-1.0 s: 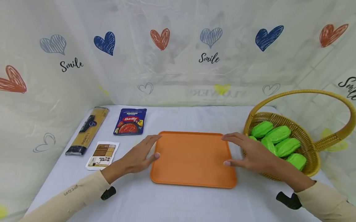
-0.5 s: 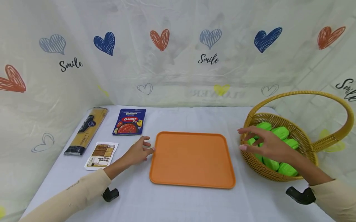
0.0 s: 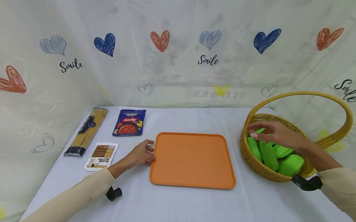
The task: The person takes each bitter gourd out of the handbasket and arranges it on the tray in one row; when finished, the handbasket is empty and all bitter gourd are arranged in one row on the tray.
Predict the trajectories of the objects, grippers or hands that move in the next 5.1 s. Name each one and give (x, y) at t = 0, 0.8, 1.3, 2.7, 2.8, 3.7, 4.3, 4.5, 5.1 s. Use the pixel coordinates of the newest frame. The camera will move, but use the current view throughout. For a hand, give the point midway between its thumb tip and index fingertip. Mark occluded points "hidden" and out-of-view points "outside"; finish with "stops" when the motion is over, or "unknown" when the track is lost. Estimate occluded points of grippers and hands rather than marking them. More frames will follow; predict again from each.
green bitter gourd: (254, 149) (254, 149) (254, 149) (255, 146) (255, 145) (264, 145) (262, 152) (258, 157) (233, 160)
right hand: (256, 132) (257, 135) (253, 140) (253, 137) (254, 135) (262, 131) (259, 138) (254, 141) (229, 147)

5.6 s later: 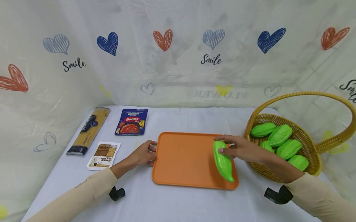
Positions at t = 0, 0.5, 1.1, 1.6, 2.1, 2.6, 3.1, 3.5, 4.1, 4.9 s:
green bitter gourd: (223, 161) (211, 161) (197, 159) (189, 153) (183, 150) (175, 148) (168, 146) (165, 144) stops
right hand: (221, 146) (210, 147) (199, 146) (192, 141) (185, 138) (179, 137) (173, 136) (171, 134) (172, 133) (182, 131)

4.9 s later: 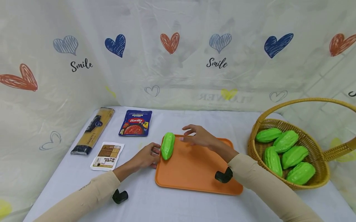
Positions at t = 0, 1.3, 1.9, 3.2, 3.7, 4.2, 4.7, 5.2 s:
right hand: (186, 134) (225, 140) (247, 142) (274, 128) (274, 126) (272, 128) (267, 132) (268, 133)

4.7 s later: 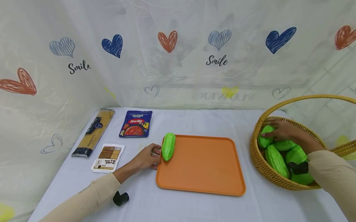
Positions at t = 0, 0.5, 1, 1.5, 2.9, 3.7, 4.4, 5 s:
green bitter gourd: (266, 136) (266, 136) (266, 135) (269, 133) (272, 156) (250, 163) (233, 159) (222, 159)
right hand: (270, 131) (270, 131) (270, 129) (275, 125) (273, 143) (251, 150) (236, 148) (224, 147)

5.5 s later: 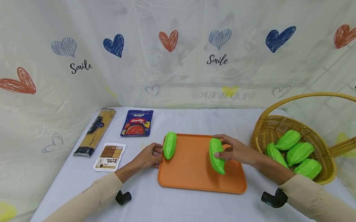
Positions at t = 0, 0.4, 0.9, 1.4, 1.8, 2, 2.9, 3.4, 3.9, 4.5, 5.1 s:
green bitter gourd: (217, 156) (213, 155) (205, 153) (198, 150) (192, 149) (189, 148) (183, 146) stops
right hand: (219, 146) (215, 146) (207, 144) (200, 142) (195, 140) (191, 140) (186, 138) (185, 137) (187, 136) (197, 137) (225, 139)

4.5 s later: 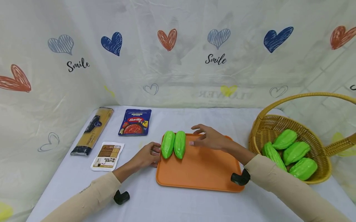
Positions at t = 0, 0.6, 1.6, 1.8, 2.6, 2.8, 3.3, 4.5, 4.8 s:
green bitter gourd: (285, 139) (285, 139) (285, 139) (285, 139) (285, 139) (282, 139) (283, 140) (274, 137) (273, 136)
right hand: (195, 136) (223, 138) (274, 130) (278, 128) (282, 126) (283, 125) (281, 126) (276, 129) (276, 128)

